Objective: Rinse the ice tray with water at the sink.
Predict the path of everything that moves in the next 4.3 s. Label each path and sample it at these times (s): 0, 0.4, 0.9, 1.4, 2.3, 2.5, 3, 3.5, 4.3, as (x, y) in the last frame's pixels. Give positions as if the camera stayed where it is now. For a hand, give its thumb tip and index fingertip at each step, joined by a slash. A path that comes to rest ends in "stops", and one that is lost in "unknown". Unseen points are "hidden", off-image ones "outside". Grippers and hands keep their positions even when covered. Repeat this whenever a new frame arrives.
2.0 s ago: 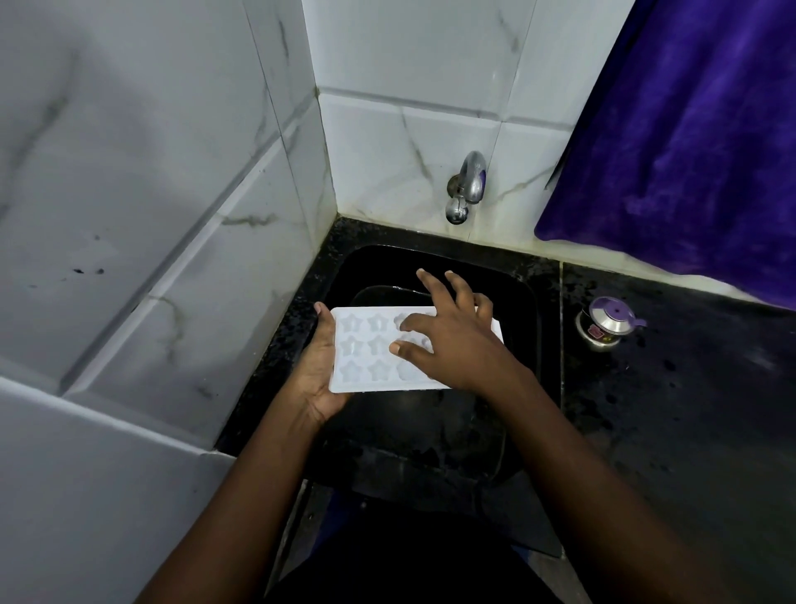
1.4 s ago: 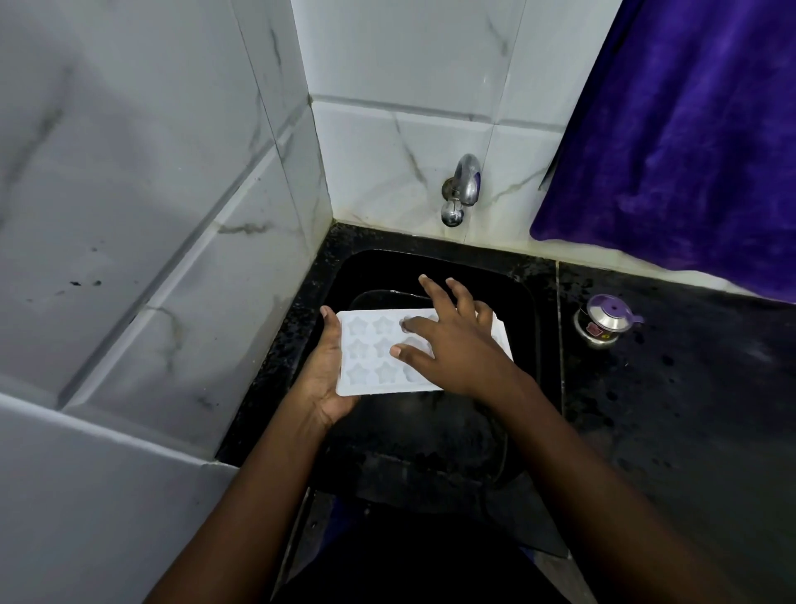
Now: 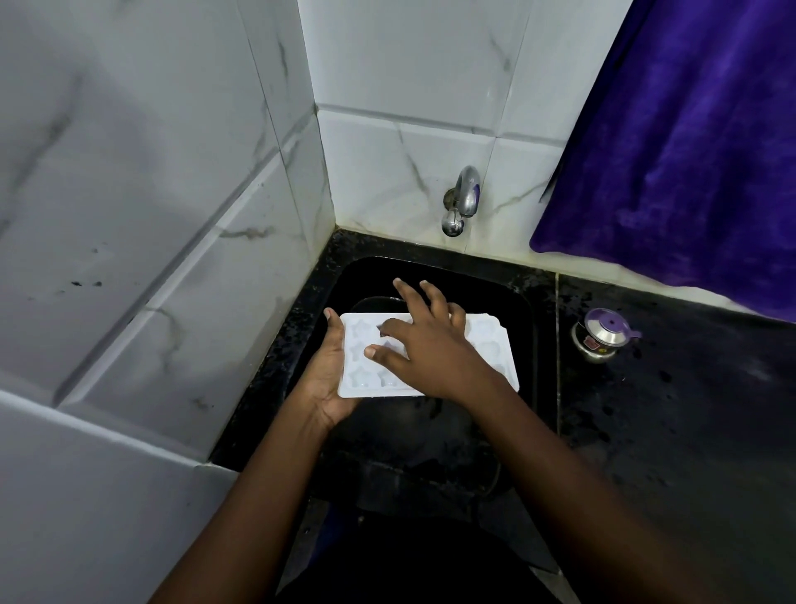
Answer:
right hand: (368, 346)/(379, 334) (374, 345)/(382, 334) (372, 346)/(377, 334) (366, 356)/(376, 338) (344, 359)/(357, 343) (349, 354)/(358, 342) (347, 350)/(360, 339) (341, 363)/(357, 335) (343, 380)/(357, 336)

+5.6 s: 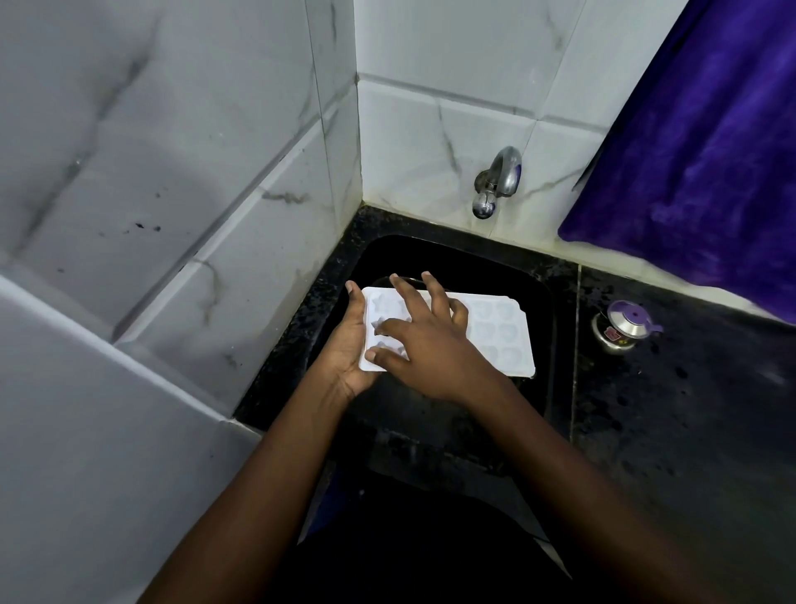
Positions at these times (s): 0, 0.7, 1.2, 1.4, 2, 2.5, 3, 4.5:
left hand: (352, 280)/(410, 299) (352, 279)/(413, 301) (354, 276)/(414, 299) (356, 275)/(409, 297) (359, 272)/(425, 298) (361, 270)/(429, 297) (364, 271)/(428, 299) (352, 268)/(414, 288)
right hand: (367, 348)/(373, 331) (361, 340)/(371, 336) (361, 335)/(374, 334) (361, 341)/(371, 329) (397, 327)/(408, 330) (402, 322)/(410, 329) (408, 316)/(413, 332) (423, 312)/(431, 309)

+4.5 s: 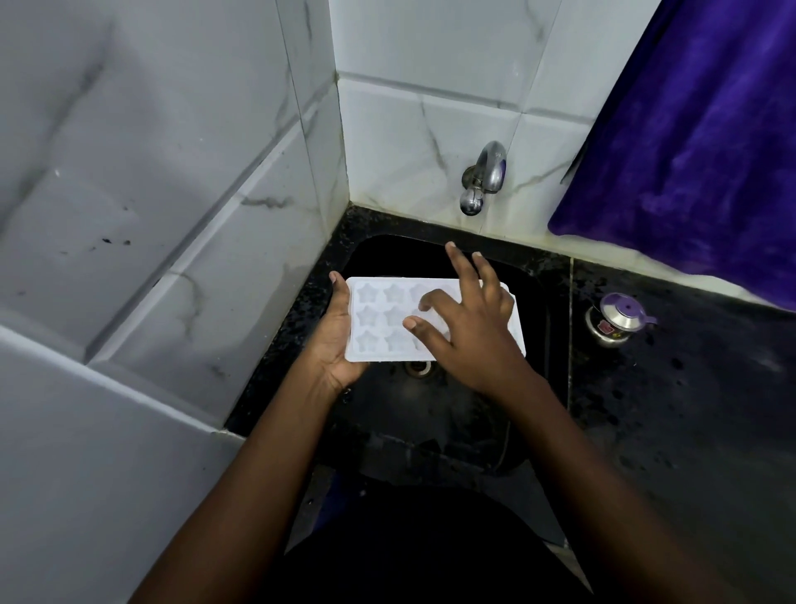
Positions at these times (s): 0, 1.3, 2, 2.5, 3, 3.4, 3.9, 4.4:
right hand: (409, 317)/(419, 312) (421, 321)/(429, 325) (412, 330)/(420, 329) (412, 338)/(415, 326) (433, 338)/(438, 320) (438, 331)/(444, 327) (435, 328)/(439, 327) (437, 330)/(438, 333)

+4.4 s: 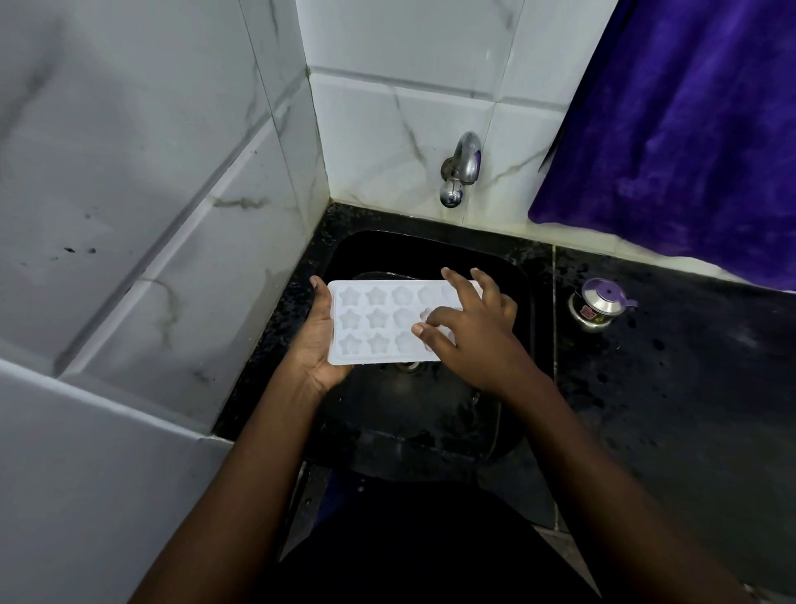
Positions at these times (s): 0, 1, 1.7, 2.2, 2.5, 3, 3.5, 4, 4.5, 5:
white plastic ice tray: (410, 321) (404, 321) (397, 321) (397, 321) (396, 320) (397, 313) stops
left hand: (317, 278)/(382, 293) (309, 279)/(373, 293) (300, 282)/(364, 293) (305, 280)/(369, 292) (303, 278)/(366, 290) (306, 269)/(368, 282) (304, 270)/(368, 280) (307, 272)/(369, 285) (307, 268)/(371, 279) (302, 271)/(363, 283)
right hand: (418, 324)/(421, 327) (411, 329)/(413, 330) (428, 320)/(430, 324) (423, 319)/(434, 332) (427, 311)/(433, 326) (422, 313)/(437, 324) (436, 306)/(439, 316) (424, 306)/(436, 318) (439, 296)/(441, 305) (451, 306)/(461, 293)

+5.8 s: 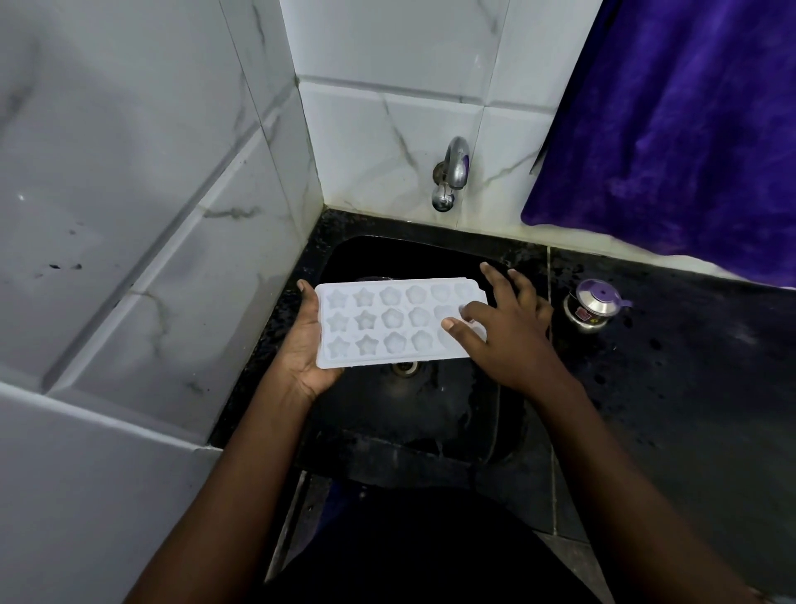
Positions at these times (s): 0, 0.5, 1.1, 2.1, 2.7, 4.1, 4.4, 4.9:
white plastic ice tray: (404, 321) (405, 321) (392, 318) (395, 311) stops
right hand: (448, 321)/(459, 325) (458, 312)/(461, 320) (452, 335)/(462, 328) (448, 325)/(451, 326) (447, 323)/(450, 330) (426, 341)/(433, 333) (426, 344)/(431, 337) (422, 348)/(432, 334)

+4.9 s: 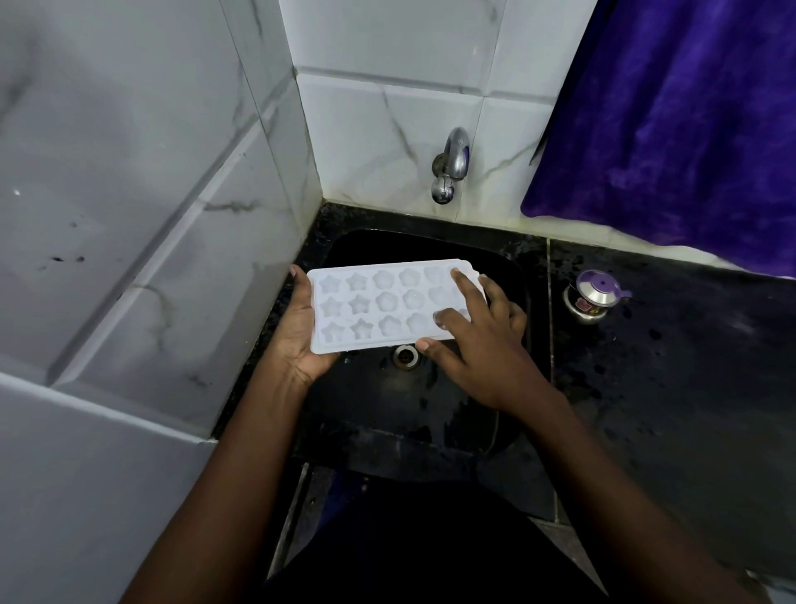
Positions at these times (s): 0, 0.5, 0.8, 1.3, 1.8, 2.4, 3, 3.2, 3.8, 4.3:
white plastic ice tray: (398, 305) (385, 300) (390, 305) (389, 304) (389, 305) (394, 310) (402, 312) (405, 311) stops
left hand: (296, 267)/(365, 275) (281, 268)/(343, 276) (288, 268)/(355, 279) (287, 268)/(357, 278) (288, 271)/(356, 279) (290, 270)/(361, 280) (298, 274)/(371, 285) (302, 271)/(371, 284) (314, 272)/(379, 286) (307, 273)/(374, 286)
right hand: (425, 339)/(434, 325) (427, 327)/(427, 315) (414, 329)/(426, 316) (401, 330)/(401, 325) (398, 337)/(404, 326) (400, 346)/(404, 337) (381, 362)/(386, 338) (387, 354)/(391, 337) (391, 351)/(396, 343) (387, 359)/(389, 342)

